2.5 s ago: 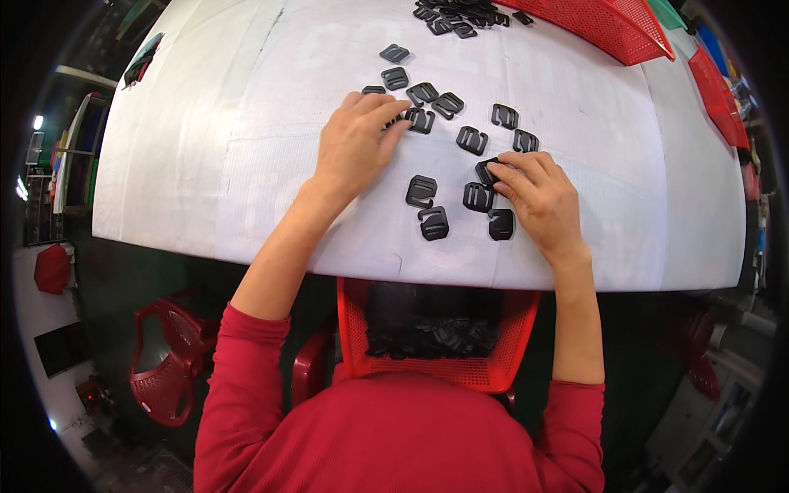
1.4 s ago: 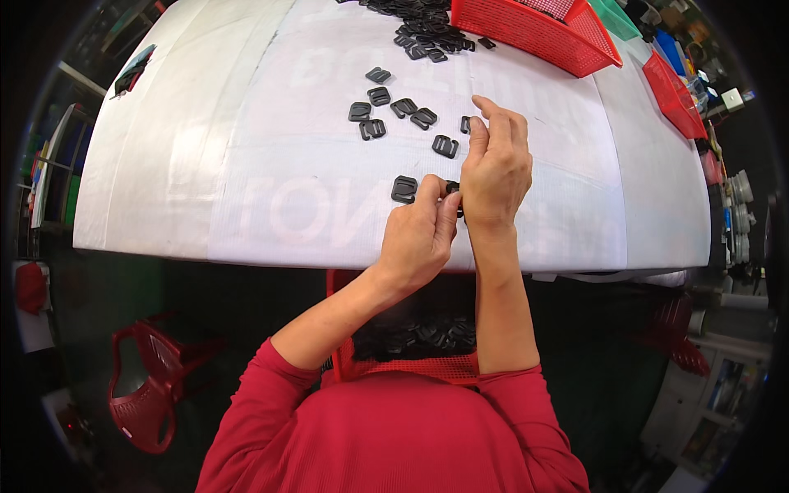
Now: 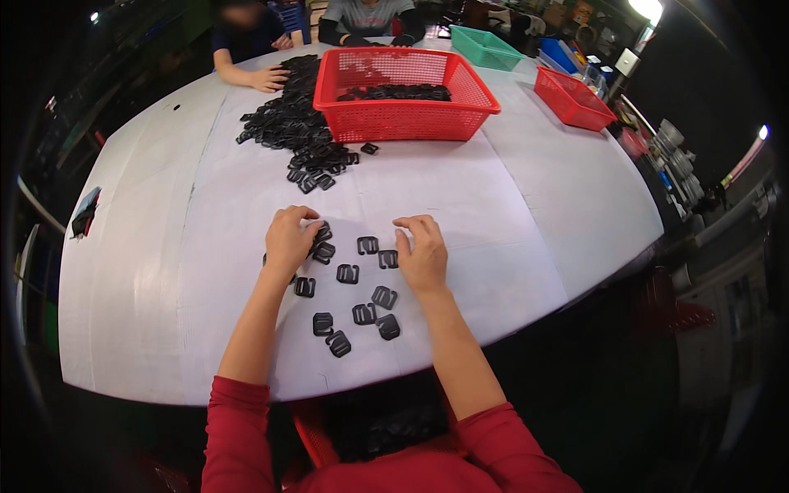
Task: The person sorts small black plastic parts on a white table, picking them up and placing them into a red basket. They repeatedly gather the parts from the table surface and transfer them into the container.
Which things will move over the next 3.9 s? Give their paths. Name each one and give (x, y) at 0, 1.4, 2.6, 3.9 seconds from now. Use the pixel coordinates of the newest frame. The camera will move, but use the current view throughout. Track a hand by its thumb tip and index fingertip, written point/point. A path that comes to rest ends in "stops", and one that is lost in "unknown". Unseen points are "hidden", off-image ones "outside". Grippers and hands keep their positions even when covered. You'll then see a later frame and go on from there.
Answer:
black plastic buckle: (304, 287) (327, 280) hidden hidden
bunch of black plastic buckles: (318, 163) (318, 163) (318, 163) (332, 210)
left hand: (318, 224)/(315, 218) (328, 258)/(330, 236) (266, 193)/(247, 179) (327, 173)/(326, 172)
right hand: (398, 234)/(397, 225) (349, 256)/(340, 237) (382, 171)/(394, 150) (332, 171)/(335, 165)

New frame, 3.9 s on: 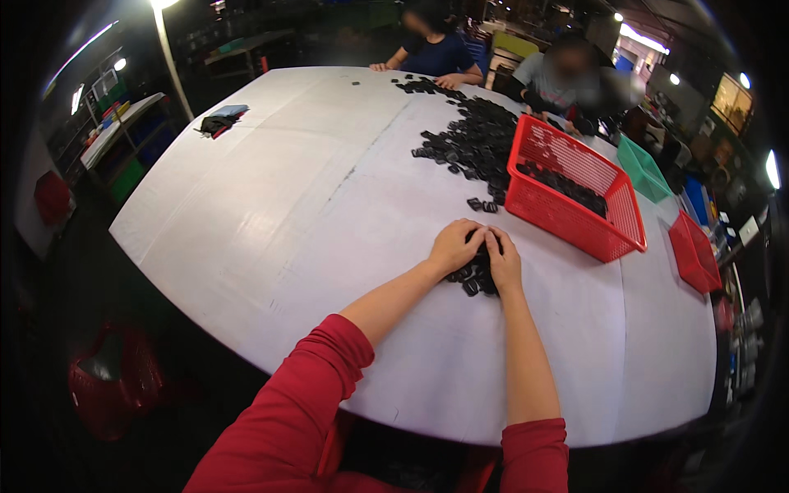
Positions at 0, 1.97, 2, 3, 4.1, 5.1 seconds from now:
bunch of black plastic buckles: (475, 269) (469, 301) stops
black plastic buckle: hidden (446, 357) (446, 357) (446, 357) (416, 350) (417, 352)
black plastic buckle: hidden (468, 409) (468, 408) (436, 415) stops
black plastic buckle: hidden hidden hidden (434, 389) (418, 380) (418, 380)
left hand: (484, 233)/(481, 230) (456, 419)/(469, 401) (456, 419)/(469, 400) (421, 393)/(434, 381) (401, 349)/(416, 334) (425, 432)/(441, 410)
right hand: (489, 233)/(490, 228) (489, 409)/(499, 396) (493, 406)/(502, 392) (453, 379)/(459, 367) (471, 325)/(471, 315) (459, 401)/(468, 386)

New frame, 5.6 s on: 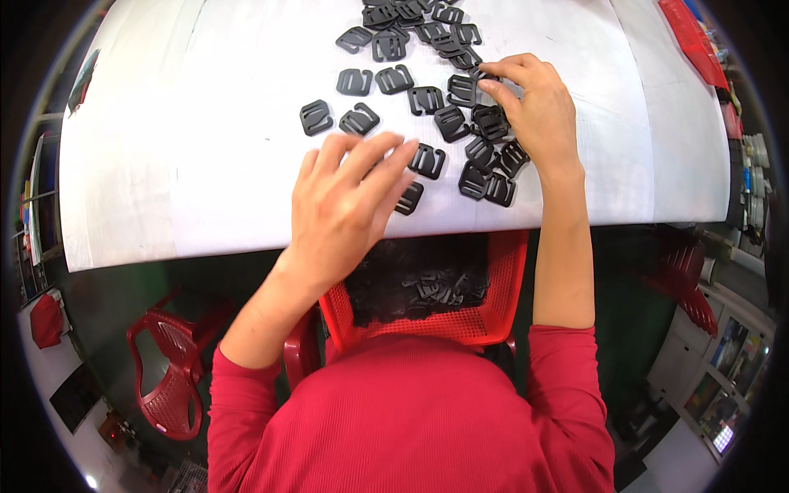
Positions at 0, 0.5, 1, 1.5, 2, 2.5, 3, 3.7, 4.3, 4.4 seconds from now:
black plastic buckle: (316, 117) (316, 117) (316, 117) (316, 117) (316, 117) (316, 117) (316, 117) (362, 169) (366, 173) (367, 176)
left hand: (403, 178)/(416, 142) (458, 96)/(463, 79) (475, 128)/(488, 106) (463, 190)/(487, 160) (450, 181)/(465, 161) (350, 200)/(351, 157) (415, 253)/(437, 210) (367, 181)/(380, 122) (398, 130)/(398, 70) (410, 131)/(410, 72)
right hand: (486, 84)/(490, 69) (491, 124)/(496, 108) (514, 119)/(517, 103) (529, 154)/(532, 134) (517, 163)/(525, 144) (493, 201)/(507, 181) (449, 242)/(452, 211) (504, 132)/(525, 91) (497, 110)/(500, 73) (484, 111)/(486, 72)

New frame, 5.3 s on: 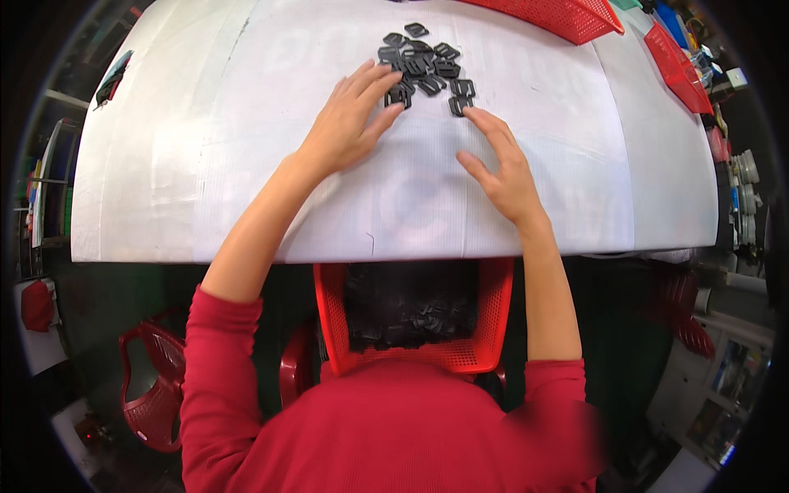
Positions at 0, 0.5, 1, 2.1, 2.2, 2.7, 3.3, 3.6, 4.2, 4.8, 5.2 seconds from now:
bunch of black plastic buckles: (422, 67) (430, 118) stops
black plastic buckle: hidden hidden (414, 168) (397, 196) stops
black plastic buckle: hidden hidden hidden (447, 70) (447, 70) (447, 70) (447, 70) (447, 70) (453, 68) (466, 90) (469, 92)
left hand: (400, 115)/(403, 81) (418, 180)/(442, 141) (408, 205)/(416, 171) (367, 149)/(371, 131) (368, 139)/(370, 123) (380, 88)/(378, 84) (437, 105)/(430, 89) (426, 84)/(425, 71) (444, 85)/(445, 70) (390, 62)/(388, 53) (423, 60)/(424, 51)
right hand: (461, 161)/(467, 121) (466, 153)/(472, 119) (446, 176)/(449, 158) (445, 119)/(446, 104) (444, 122)/(445, 108) (419, 184)/(403, 172) (463, 111)/(471, 102) (472, 104)/(478, 94) (464, 84)/(463, 63) (469, 90)/(464, 84) (454, 64)/(453, 54)

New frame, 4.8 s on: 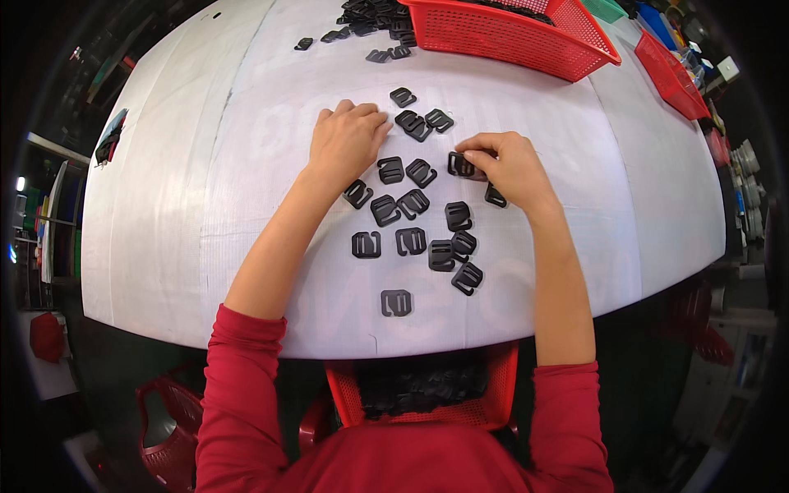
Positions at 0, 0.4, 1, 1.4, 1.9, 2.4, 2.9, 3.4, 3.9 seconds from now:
bunch of black plastic buckles: (419, 210) (419, 210) (419, 210) (419, 210) (409, 244) (423, 326) hidden hidden hidden
bunch of black plastic buckles: hidden hidden hidden hidden hidden (434, 156) (434, 156) (413, 199) hidden
left hand: (381, 131)/(378, 119) (416, 125)/(415, 113) (420, 129)/(419, 86) (334, 132)/(335, 102) (410, 260)/(411, 198) (421, 365)/(432, 305) (363, 167)/(349, 122) (407, 186)/(413, 150) (391, 381)/(413, 346)
right hand: (466, 157)/(461, 149) (448, 126)/(446, 113) (459, 130)/(461, 105) (452, 221)/(451, 150) (430, 268)/(448, 202) (442, 360)/(441, 308) (495, 210)/(514, 165) (416, 184)/(419, 147) (439, 390)/(430, 349)

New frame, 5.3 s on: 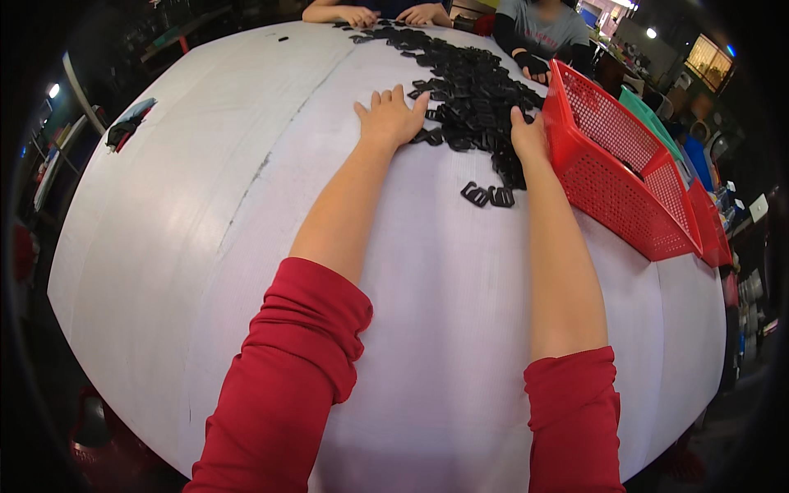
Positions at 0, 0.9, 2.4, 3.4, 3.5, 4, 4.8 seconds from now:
bunch of black plastic buckles: (475, 129) (477, 230) (485, 364) stops
left hand: (423, 98)/(393, 90) (476, 192)/(469, 169) outside/(450, 491) (425, 452)/(433, 433) (420, 462)/(424, 443) (419, 481)/(435, 465) (422, 492)/(440, 479)
right hand: (505, 105)/(533, 113) (485, 191)/(481, 177) outside/(493, 487) (485, 455)/(485, 442) (485, 440)/(485, 424) (466, 464)/(472, 448) (472, 428)/(471, 417)

